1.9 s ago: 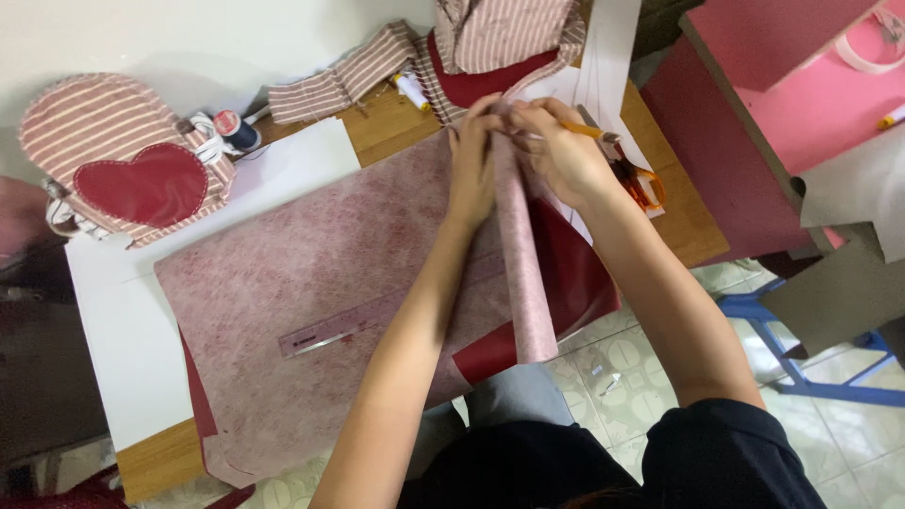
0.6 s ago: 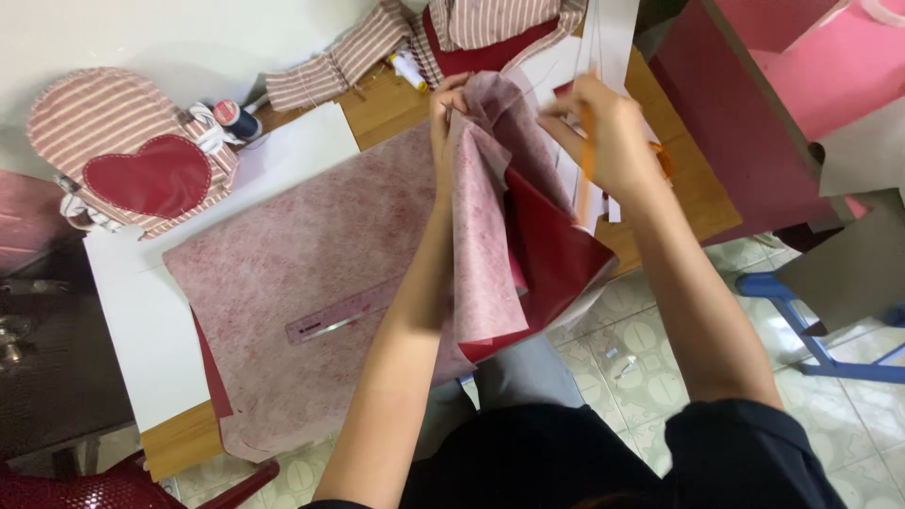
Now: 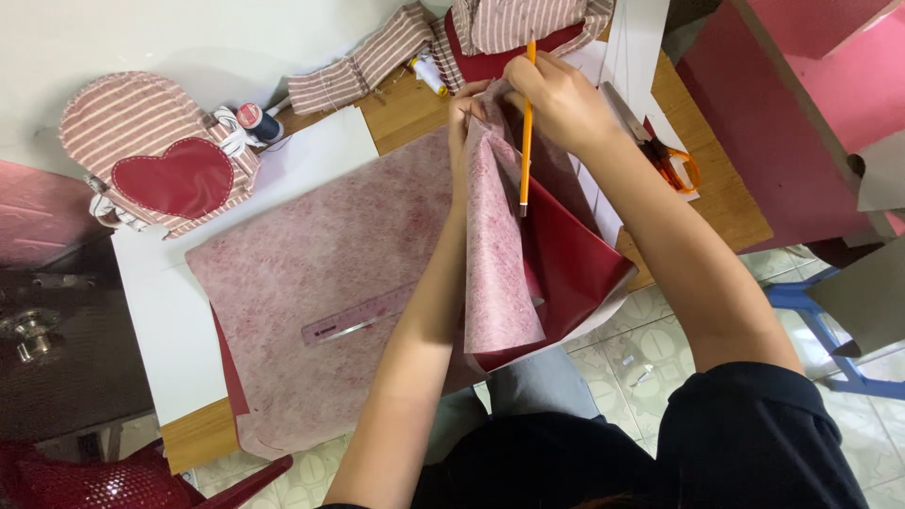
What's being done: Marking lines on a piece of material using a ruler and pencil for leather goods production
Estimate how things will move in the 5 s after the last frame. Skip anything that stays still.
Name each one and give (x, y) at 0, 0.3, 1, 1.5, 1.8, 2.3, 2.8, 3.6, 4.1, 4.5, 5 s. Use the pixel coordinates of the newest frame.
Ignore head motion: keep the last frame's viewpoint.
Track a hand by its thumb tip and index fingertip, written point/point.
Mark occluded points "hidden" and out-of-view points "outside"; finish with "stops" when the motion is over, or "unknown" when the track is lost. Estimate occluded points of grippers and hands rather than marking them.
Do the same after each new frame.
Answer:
pink-backed red leather sheet: (399, 257) (398, 257) (415, 269) stops
orange pencil: (527, 124) (538, 136) (809, 417) (603, 486) (469, 303) (451, 183) (473, 164) (485, 152) (435, 206) (482, 341) (517, 346)
left hand: (491, 121)/(484, 119) (483, 116)/(484, 118) (586, 184)/(554, 115) (514, 412)/(515, 394) (364, 276)/(355, 273) (275, 114)/(290, 121) (366, 87)/(370, 78) (349, 109)/(352, 52) (337, 351)/(314, 323) (330, 353)/(308, 330) (330, 359)/(302, 336)
right hand: (515, 82)/(522, 84) (538, 86)/(517, 80) (720, 291)/(801, 351) (507, 399)/(537, 410) (415, 274)/(442, 268) (415, 133)/(427, 145) (439, 92)/(458, 131) (453, 76)/(469, 117) (384, 163)/(395, 172) (429, 293)/(421, 288) (483, 309)/(490, 278)

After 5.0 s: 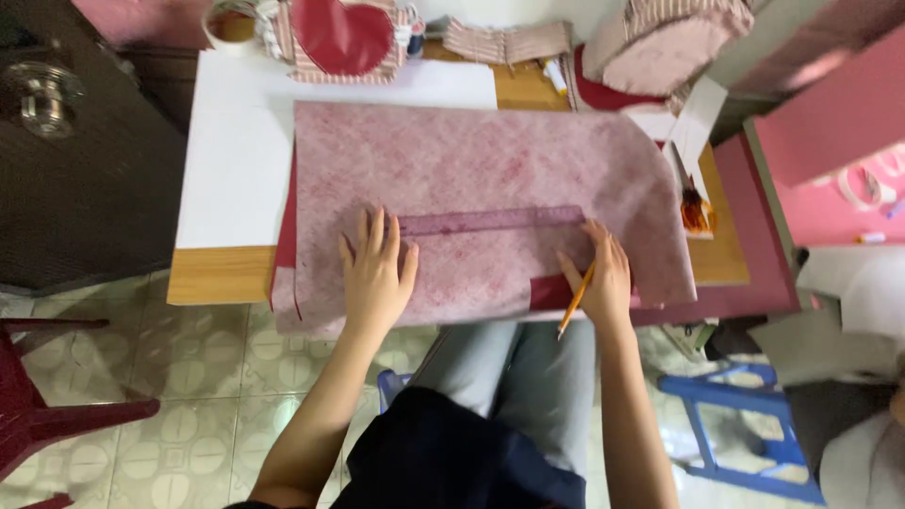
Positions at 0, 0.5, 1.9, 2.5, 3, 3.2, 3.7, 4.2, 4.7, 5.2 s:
translucent pink ruler: (474, 221) (474, 221) (474, 221) (474, 221) (474, 221) (474, 221) (474, 221) (471, 222) (468, 220) (476, 243)
orange pencil: (580, 293) (575, 288) (576, 277) (579, 279) (583, 282) (585, 278) (583, 277) (615, 283) (593, 286) (565, 291)
left hand: (416, 248)/(396, 218) (417, 246)/(397, 217) (496, 342)/(495, 348) (506, 383)/(503, 378) (484, 342)/(504, 328) (448, 264)/(453, 236) (448, 248)/(451, 228) (452, 250)/(446, 222) (449, 247)/(446, 218) (455, 258)/(454, 254)
right hand: (559, 256)/(583, 230) (557, 252)/(583, 225) (557, 249)/(578, 226) (558, 248)/(580, 225) (564, 252)/(582, 226) (560, 249)/(581, 223) (562, 251)/(586, 227) (599, 233)/(604, 216) (584, 231)/(567, 231) (534, 250)/(545, 250)

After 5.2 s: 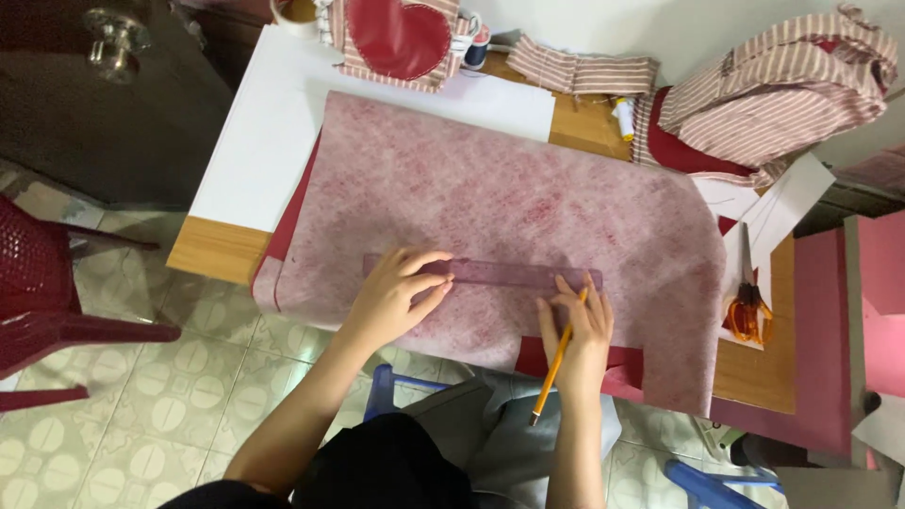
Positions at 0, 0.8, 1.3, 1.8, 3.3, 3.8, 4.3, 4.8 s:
translucent pink ruler: (484, 273) (471, 274) (480, 302) (459, 333) (414, 319) (413, 310) (410, 294) (405, 282)
orange pencil: (559, 356) (563, 350) (579, 378) (567, 431) (560, 501) (535, 503) (515, 499) (523, 502)
left hand: (447, 287)/(448, 282) (421, 271)/(414, 240) (414, 288)/(407, 276) (389, 306)/(390, 293) (455, 400)/(464, 413) (457, 401)/(452, 402) (451, 396)/(447, 405) (446, 393)/(449, 410)
right hand: (538, 301)/(550, 304) (539, 302)/(559, 307) (548, 330)/(574, 347) (543, 370)/(563, 397) (505, 451)/(548, 477) (491, 439)/(529, 476) (470, 437)/(515, 465) (478, 440)/(516, 472)

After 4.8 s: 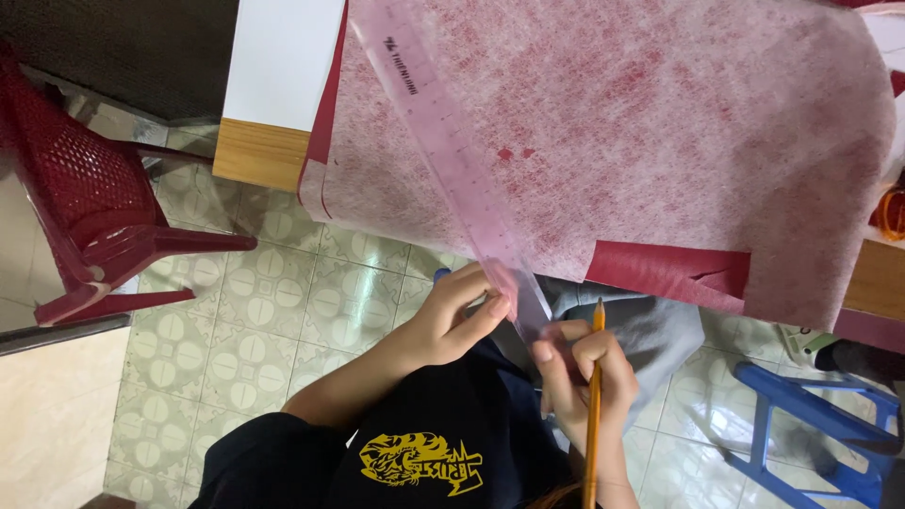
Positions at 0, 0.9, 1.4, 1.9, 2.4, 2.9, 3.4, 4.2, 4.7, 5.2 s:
translucent pink ruler: (458, 173) (474, 155) (509, 160) (548, 163) (553, 112) (551, 100) (551, 101) (415, 112) (380, 102) (399, 244)
orange pencil: (594, 410) (575, 406) (577, 409) (604, 419) (594, 325) (589, 298) (606, 337) (520, 345) (531, 330) (649, 168)
left hand: (509, 298)/(512, 315) (504, 302)/(509, 321) (522, 303)/(516, 325) (548, 323)/(537, 340) (559, 224)/(541, 241) (560, 201)/(537, 216) (549, 233)/(548, 256) (467, 247)/(469, 257) (446, 252)/(453, 263) (439, 253)/(451, 265)
right hand: (544, 346)/(587, 380) (535, 338)/(565, 366) (544, 334)/(571, 368) (573, 353)/(593, 382) (573, 247)/(589, 294) (572, 229)/(586, 273) (575, 260)/(592, 300) (482, 261)/(514, 311) (484, 264)/(516, 289) (590, 107)/(573, 114)

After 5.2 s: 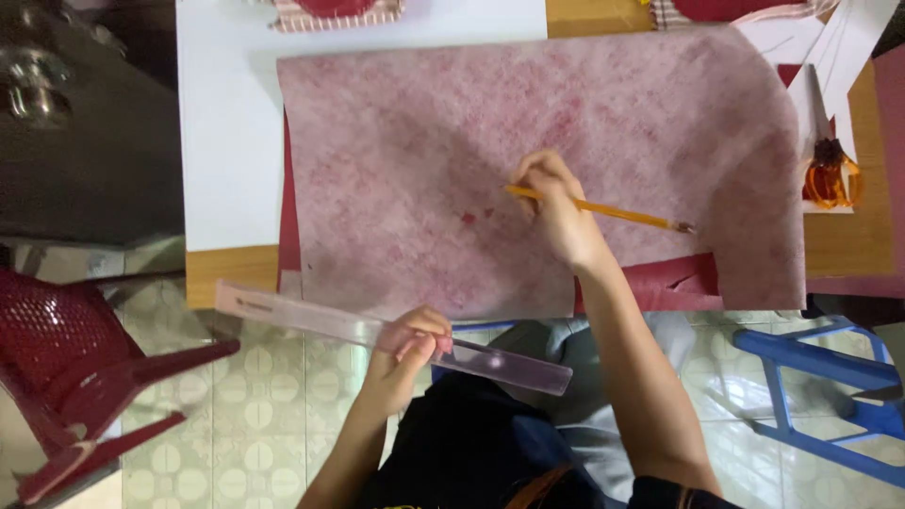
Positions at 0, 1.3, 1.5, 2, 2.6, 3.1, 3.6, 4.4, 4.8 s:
pink-backed red leather sheet: (540, 180) (540, 180) (540, 180) (545, 193) (575, 186) (570, 180) (553, 177) stops
translucent pink ruler: (393, 338) (296, 339) (289, 336) (281, 337) (276, 338) (286, 346) (322, 169) (413, 36) (415, 34)
orange pencil: (601, 209) (834, 339) (816, 232) (776, 208) (868, 222) (849, 200) (673, 256) (567, 226) (486, 271)
left hand: (434, 337)/(448, 343) (294, 331)/(320, 321) (302, 320)/(323, 305) (301, 320)/(331, 313) (308, 321)/(324, 327) (325, 332)/(345, 339) (337, 140)/(385, 142) (437, 23)/(451, 47) (443, 31)/(451, 49)
right hand: (534, 169)/(520, 177) (833, 229)/(817, 252) (782, 192)/(839, 191) (749, 184)/(795, 176) (823, 160)/(893, 151) (797, 161)/(858, 148) (626, 187)/(614, 190) (517, 182)/(509, 187) (451, 228)/(457, 229)

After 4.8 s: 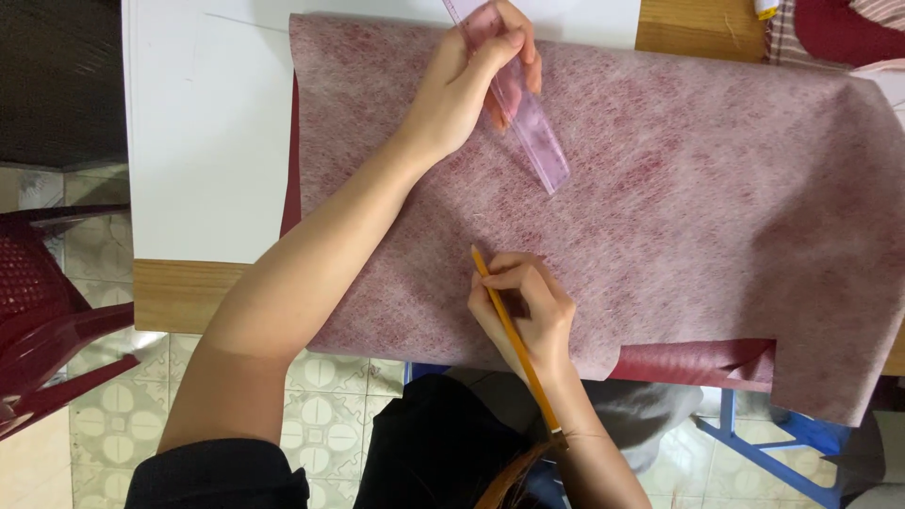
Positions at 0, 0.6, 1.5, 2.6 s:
translucent pink ruler: (481, 28) (483, 26) (612, 200) (517, 393)
orange pencil: (518, 344) (630, 344) (632, 419) outside
left hand: (522, 33)/(526, 58) (512, 33)/(539, 60) (630, 354)/(617, 317) (538, 480)/(515, 496)
right hand: (479, 278)/(489, 286) (598, 271)/(603, 268) (582, 339)/(625, 382) outside

